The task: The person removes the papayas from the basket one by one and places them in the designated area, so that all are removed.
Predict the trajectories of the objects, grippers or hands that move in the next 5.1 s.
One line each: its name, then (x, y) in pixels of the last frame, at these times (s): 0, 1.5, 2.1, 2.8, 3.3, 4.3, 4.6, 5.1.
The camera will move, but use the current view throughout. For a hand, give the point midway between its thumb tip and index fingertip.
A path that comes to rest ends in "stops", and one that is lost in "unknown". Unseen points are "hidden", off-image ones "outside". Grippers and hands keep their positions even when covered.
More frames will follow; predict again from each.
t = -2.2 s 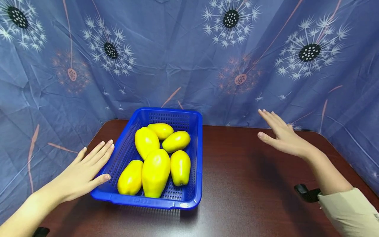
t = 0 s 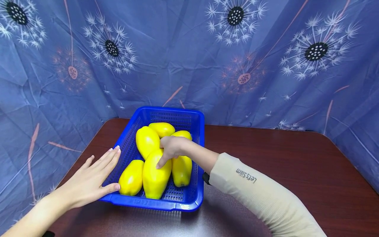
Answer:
large yellow papaya: (157, 173) (165, 184) (164, 184) (166, 175) (172, 154) (197, 127) (207, 125) (219, 129)
right hand: (161, 160) (160, 180) (161, 181) (162, 165) (174, 139) (205, 116) (214, 115) (226, 120)

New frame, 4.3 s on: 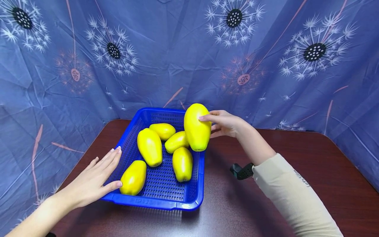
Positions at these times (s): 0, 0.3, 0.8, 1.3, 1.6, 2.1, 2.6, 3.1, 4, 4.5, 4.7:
large yellow papaya: (197, 127) (207, 125) (219, 130) (222, 137) (223, 142) (223, 139) stops
right hand: (205, 116) (214, 116) (226, 121) (229, 130) (229, 135) (232, 133) (232, 132) (232, 132) (232, 129) stops

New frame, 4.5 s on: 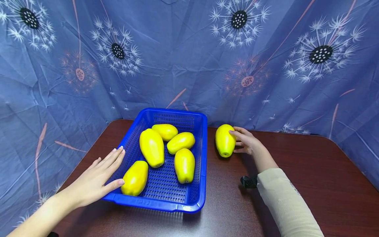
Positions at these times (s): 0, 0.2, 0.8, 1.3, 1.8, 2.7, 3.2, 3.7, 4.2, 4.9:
right hand: (235, 129) (236, 129) (239, 127) (241, 121) (234, 114) (203, 108) (186, 109) (174, 114) (164, 122) (158, 132)

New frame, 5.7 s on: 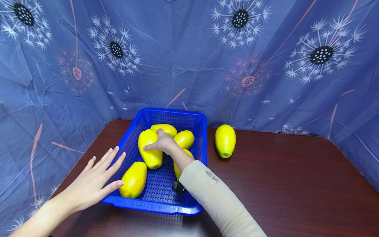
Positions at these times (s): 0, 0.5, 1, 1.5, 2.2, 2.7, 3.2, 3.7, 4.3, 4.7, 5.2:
large yellow papaya: (150, 149) (150, 149) (149, 148) (147, 146) (149, 136) (154, 126) (168, 119) (187, 115) (204, 116) (217, 116) (230, 117)
right hand: (153, 139) (153, 139) (153, 138) (152, 136) (155, 127) (162, 117) (177, 109) (197, 106) (214, 107) (227, 107) (241, 107)

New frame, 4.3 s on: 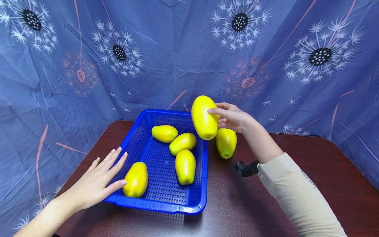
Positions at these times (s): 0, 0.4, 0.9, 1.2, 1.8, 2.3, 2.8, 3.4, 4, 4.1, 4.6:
large yellow papaya: (205, 117) (217, 117) (230, 117) (238, 120) (248, 128) (251, 137) (250, 143) stops
right hand: (215, 108) (227, 108) (241, 108) (249, 110) (260, 120) (261, 129) (260, 136) (257, 137) (259, 135) stops

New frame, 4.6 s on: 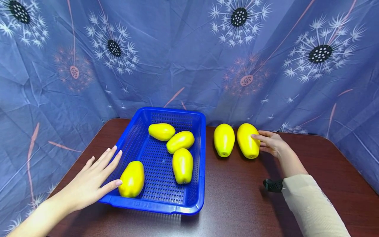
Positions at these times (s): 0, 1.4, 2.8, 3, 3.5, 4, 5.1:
right hand: (259, 133) (257, 133) (261, 123) (254, 117) (212, 115) (179, 116) (144, 144)

